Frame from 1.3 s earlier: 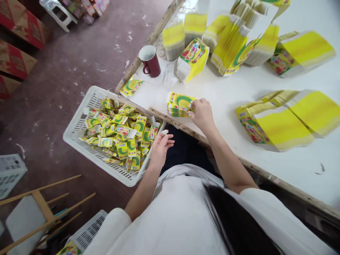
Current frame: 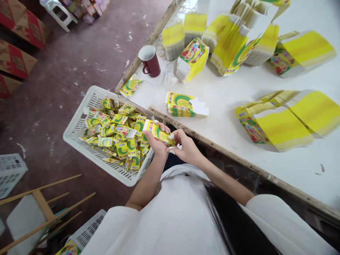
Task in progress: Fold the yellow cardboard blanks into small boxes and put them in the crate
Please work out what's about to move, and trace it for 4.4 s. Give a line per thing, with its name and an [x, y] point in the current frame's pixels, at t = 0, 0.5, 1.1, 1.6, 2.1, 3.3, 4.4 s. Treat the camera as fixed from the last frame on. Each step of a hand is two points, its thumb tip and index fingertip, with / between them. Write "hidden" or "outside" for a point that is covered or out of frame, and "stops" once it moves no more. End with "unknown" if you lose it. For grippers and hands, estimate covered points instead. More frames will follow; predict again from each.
yellow cardboard box blank: [159, 133] [164, 132] [171, 129] [178, 128] [181, 132] [180, 138] [174, 134]
left hand: [136, 132]/[163, 127] [172, 130]/[164, 127] [163, 127]/[162, 124] [184, 142]/[176, 128] [186, 142]/[174, 124] [185, 145]/[176, 125] [181, 143]/[168, 129]
right hand: [165, 148]/[173, 140] [168, 148]/[171, 138] [179, 133]/[176, 131] [179, 134]/[172, 128] [187, 126]/[175, 128] [179, 139]/[172, 128] [175, 141]/[177, 115]

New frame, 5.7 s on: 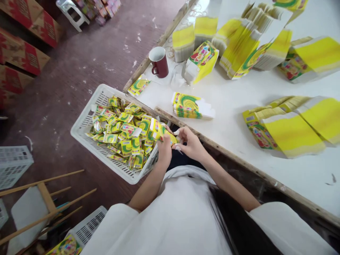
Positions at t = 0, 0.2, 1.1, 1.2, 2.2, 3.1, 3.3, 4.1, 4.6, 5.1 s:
yellow cardboard box blank: [163, 132] [177, 138] [178, 132] [178, 139] [182, 135] hidden hidden hidden hidden hidden
yellow cardboard box blank: [190, 103] [190, 103] [190, 103] [190, 103] [190, 103] [189, 103] [188, 101] [173, 134] [176, 132] [183, 141]
left hand: [163, 131]/[167, 132] [179, 137]/[174, 136] [164, 138]/[157, 122] [183, 149]/[166, 120] [180, 145]/[175, 130] [143, 131]/[153, 130] [167, 133]/[167, 132] [168, 133]/[168, 132] [183, 146]/[161, 119] [192, 147]/[178, 129]
right hand: [171, 145]/[178, 136] [181, 135]/[181, 134] [194, 129]/[189, 133] [187, 137]/[182, 142] [186, 136]/[178, 123] [193, 108]/[198, 107] [193, 111]/[197, 107] [176, 140]/[178, 134] [182, 135]/[177, 139] [182, 132]/[175, 124]

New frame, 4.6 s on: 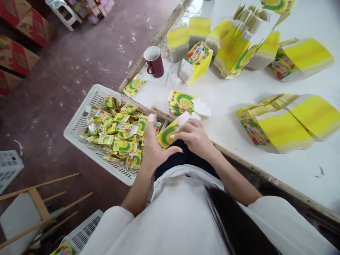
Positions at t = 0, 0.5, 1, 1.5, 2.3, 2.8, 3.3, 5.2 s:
yellow cardboard box blank: [173, 130] [179, 139] [182, 139] [178, 137] [175, 134] [175, 134] [182, 135] hidden
yellow cardboard box blank: [186, 101] [186, 101] [186, 101] [186, 101] [186, 101] [186, 101] [186, 101] [163, 132]
left hand: [180, 144]/[157, 118] [189, 145]/[175, 128] [186, 145]/[181, 128] [179, 142]/[172, 130] [179, 142]/[170, 125] [179, 143]/[171, 129] [184, 144]/[176, 130] unknown
right hand: [179, 134]/[174, 138] [179, 131]/[172, 123] [183, 130]/[174, 123] [180, 136]/[172, 131] [177, 140]/[174, 137] [183, 139]/[178, 137] [180, 141]/[180, 126] [170, 143]/[173, 136]

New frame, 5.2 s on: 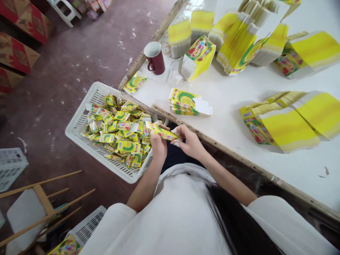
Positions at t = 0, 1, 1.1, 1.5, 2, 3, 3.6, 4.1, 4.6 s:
yellow cardboard box blank: [162, 132] [169, 137] [177, 132] [175, 129] [178, 131] [177, 135] [175, 138] stops
right hand: [170, 142]/[173, 135] [178, 136]/[175, 142] [179, 135]/[175, 142] [180, 132]/[179, 119] [182, 130]/[174, 134] [181, 128]/[172, 127] [177, 138]/[166, 127] [176, 143]/[165, 127] [174, 148]/[166, 126]

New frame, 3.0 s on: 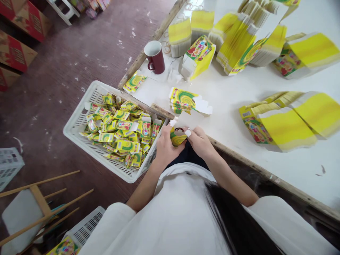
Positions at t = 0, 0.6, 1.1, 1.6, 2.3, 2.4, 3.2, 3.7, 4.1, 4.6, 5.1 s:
right hand: [182, 127]/[172, 125] [177, 137]/[167, 126] [177, 141]/[166, 126] [174, 147]/[167, 125] [182, 135]/[170, 122] [182, 134]/[172, 120] [180, 139]/[169, 129] [179, 139]/[170, 125] [190, 125]/[178, 126] [181, 132]/[174, 121] [186, 132]/[175, 122]

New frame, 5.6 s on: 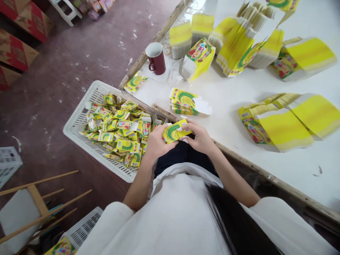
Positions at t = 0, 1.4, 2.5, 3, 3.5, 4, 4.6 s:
yellow cardboard box blank: [188, 99] [164, 131] [162, 130] [161, 130] [162, 130] [163, 130] [160, 131]
left hand: [178, 142]/[172, 126] [160, 129]/[167, 121] [156, 128]/[163, 119] [152, 129]/[162, 117] unknown
right hand: [179, 138]/[179, 130] [177, 138]/[179, 136] [173, 138]/[179, 133] [172, 140]/[178, 135] [173, 140]/[179, 136] [174, 140]/[178, 136] [172, 141]/[177, 138]

